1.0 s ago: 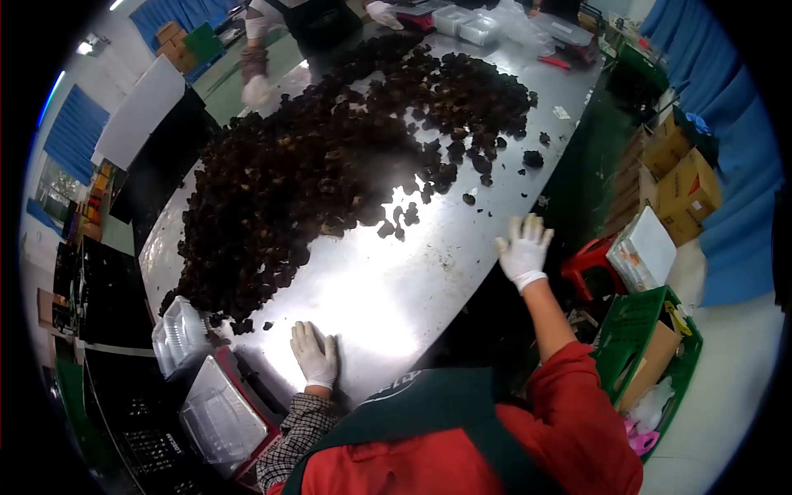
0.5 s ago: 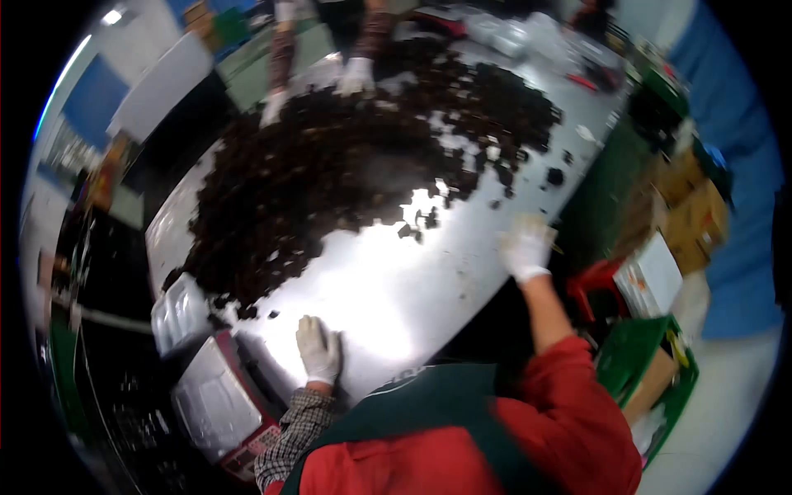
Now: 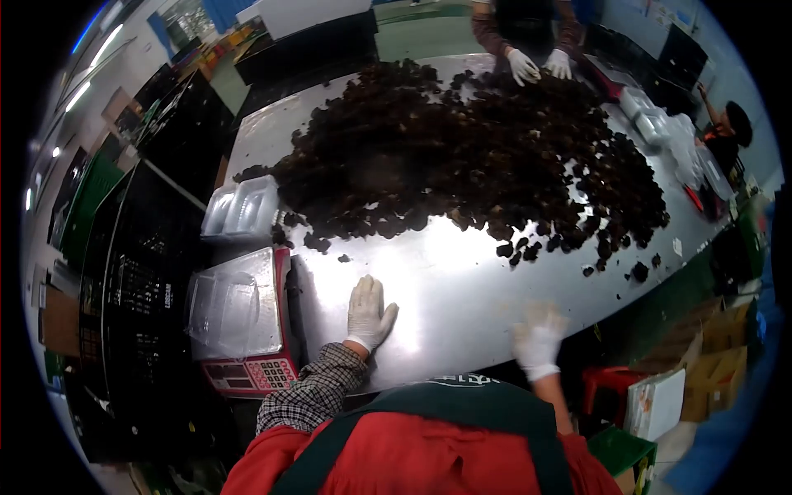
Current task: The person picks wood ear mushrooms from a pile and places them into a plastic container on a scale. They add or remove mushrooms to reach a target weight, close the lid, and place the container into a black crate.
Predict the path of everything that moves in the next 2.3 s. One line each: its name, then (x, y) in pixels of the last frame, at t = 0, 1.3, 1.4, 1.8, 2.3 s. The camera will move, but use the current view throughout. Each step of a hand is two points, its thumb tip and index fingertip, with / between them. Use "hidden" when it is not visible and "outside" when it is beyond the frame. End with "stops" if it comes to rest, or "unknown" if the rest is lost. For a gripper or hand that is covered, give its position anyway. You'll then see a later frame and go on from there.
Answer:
pile of dark wood ear mushrooms: (452, 155) (439, 156) (435, 153) (438, 165) (436, 170)
left hand: (392, 309)/(376, 282) (359, 147)/(346, 151) (392, 158)/(375, 149) (339, 146)/(329, 140) (424, 240)/(411, 215)
right hand: (516, 328)/(533, 306) (448, 272)/(449, 249) stops

